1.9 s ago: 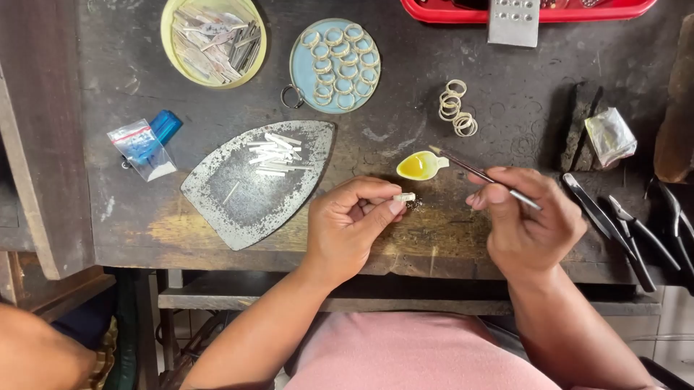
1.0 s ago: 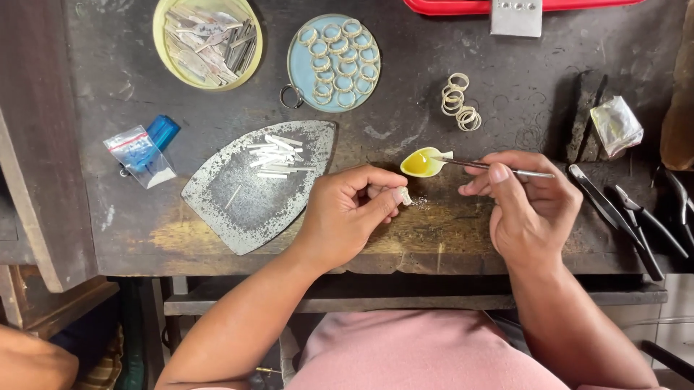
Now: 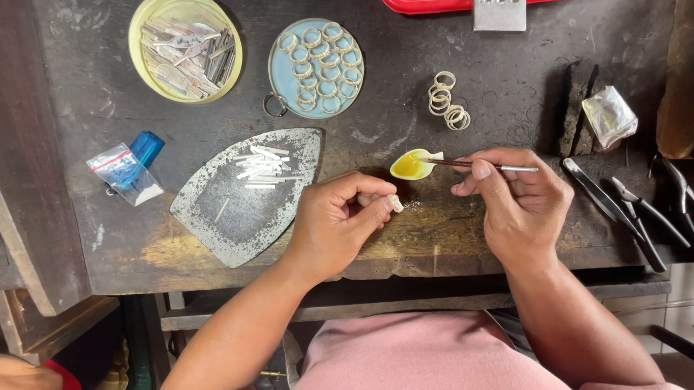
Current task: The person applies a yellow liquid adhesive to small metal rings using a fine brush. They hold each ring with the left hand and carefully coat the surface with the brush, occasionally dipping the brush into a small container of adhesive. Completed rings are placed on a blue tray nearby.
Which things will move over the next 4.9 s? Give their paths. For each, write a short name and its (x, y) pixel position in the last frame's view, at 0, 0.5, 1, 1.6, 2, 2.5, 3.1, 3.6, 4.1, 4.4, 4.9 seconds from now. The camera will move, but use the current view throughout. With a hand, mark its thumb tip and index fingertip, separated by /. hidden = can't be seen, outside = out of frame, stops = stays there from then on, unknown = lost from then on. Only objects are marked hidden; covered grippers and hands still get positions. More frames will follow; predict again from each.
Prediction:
fine brush with dark red handle: (477, 165) (488, 205) (470, 210) (472, 213) (481, 179) (471, 177) (484, 199) (472, 208) (472, 210) (472, 211) (479, 182)
left hand: (392, 202)/(395, 196) (398, 200)/(395, 206) stops
right hand: (474, 161)/(473, 163) (501, 208)/(493, 200) (476, 217)/(474, 205) (478, 218)/(475, 207) (481, 179)/(480, 171) (468, 178)/(469, 171) (490, 200)/(488, 193) (477, 215)/(472, 202) (476, 217)/(471, 205) (474, 215)/(470, 206) (479, 181)/(477, 175)

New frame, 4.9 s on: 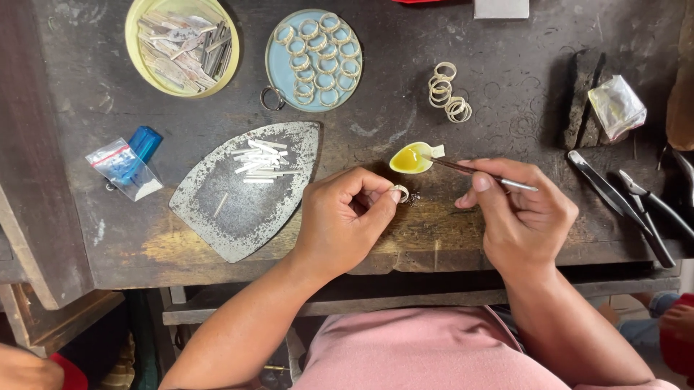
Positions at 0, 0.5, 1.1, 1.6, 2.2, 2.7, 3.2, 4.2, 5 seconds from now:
fine brush with dark red handle: (479, 173) (472, 173) (483, 199) (474, 203) (473, 204) (472, 204) (488, 200) (469, 197) (470, 191)
right hand: (480, 172)/(477, 166) (470, 174)/(471, 167) (487, 200)/(487, 194) (475, 208)/(471, 200) (472, 207)/(471, 200) (468, 206)/(464, 199) (488, 197)/(485, 191) (470, 196)/(469, 194) (480, 188)/(471, 188)

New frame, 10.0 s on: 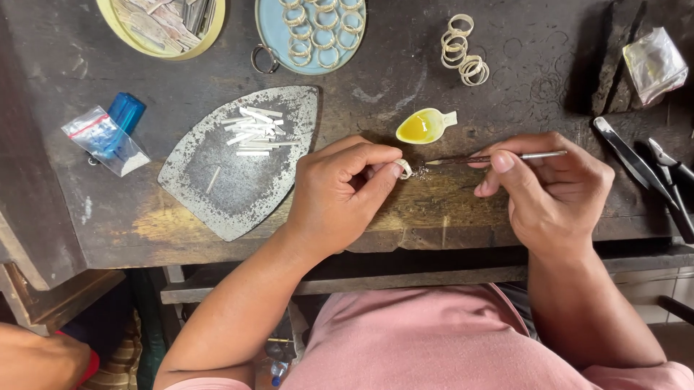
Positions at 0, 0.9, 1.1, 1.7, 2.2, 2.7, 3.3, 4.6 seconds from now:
right hand: (495, 154)/(491, 153) (500, 156)/(494, 156) (514, 155)/(501, 159) (499, 159)/(486, 162) (504, 163)/(490, 161) (501, 164)/(487, 162) (495, 173)/(487, 159) (492, 159)/(491, 160)

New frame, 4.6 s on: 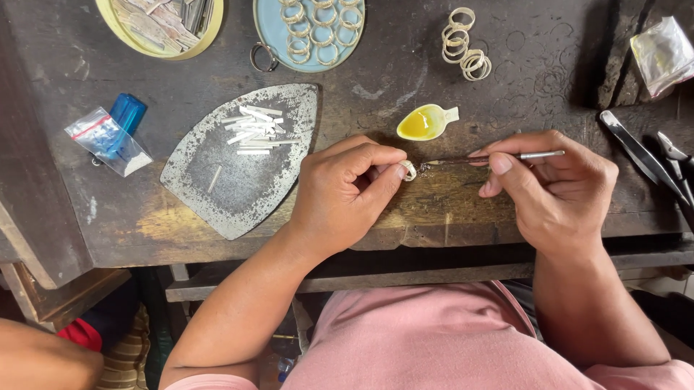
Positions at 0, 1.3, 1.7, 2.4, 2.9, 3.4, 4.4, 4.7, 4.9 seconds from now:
small silver ring: (407, 170) (406, 170) (406, 170) (407, 169) (406, 174) (401, 189) (389, 204) (390, 202) (391, 198)
fine brush with dark red handle: (494, 158) (492, 168) (491, 168) (492, 168) (507, 157) (505, 164) (480, 195) (474, 192) (471, 192)
left hand: (401, 164)/(405, 162) (399, 164)/(403, 166) (399, 163)/(403, 165) (400, 162)/(405, 168) (405, 171)/(407, 163) (399, 186)/(406, 172) (386, 210)/(385, 203) stops
right hand: (494, 154)/(493, 155) (501, 176)/(499, 158) (499, 176)/(496, 155) (500, 175)/(495, 157) (519, 157)/(508, 149) (516, 165)/(510, 156) (498, 193)/(485, 189) (493, 193)/(477, 184) (487, 195)/(473, 185)

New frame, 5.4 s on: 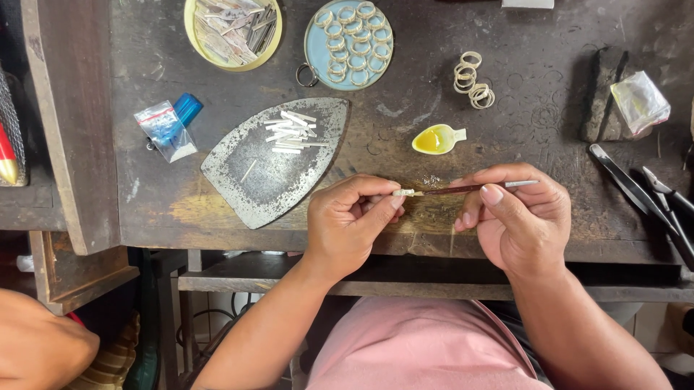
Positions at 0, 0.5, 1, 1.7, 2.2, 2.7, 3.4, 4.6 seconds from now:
small silver ring: (403, 193) (405, 194) (406, 194) (405, 194) (405, 194) (404, 199) (431, 166) (446, 140)
fine brush with dark red handle: (475, 187) (475, 190) (477, 190) (478, 191) (480, 191) (481, 190) (605, 168) (492, 134)
left hand: (401, 198)/(399, 194) (401, 199)/(401, 195) (402, 199)/(400, 197) (401, 199)/(401, 197) (402, 200)/(401, 196) (401, 204)/(399, 195) (428, 178)/(424, 168) (449, 143)/(450, 130)
right hand: (488, 190)/(474, 182) (488, 193)/(474, 184) (490, 193)/(475, 186) (492, 194)/(477, 186) (494, 193)/(479, 186) (496, 192)/(485, 186) (639, 163)/(600, 162) (457, 153)/(441, 146)

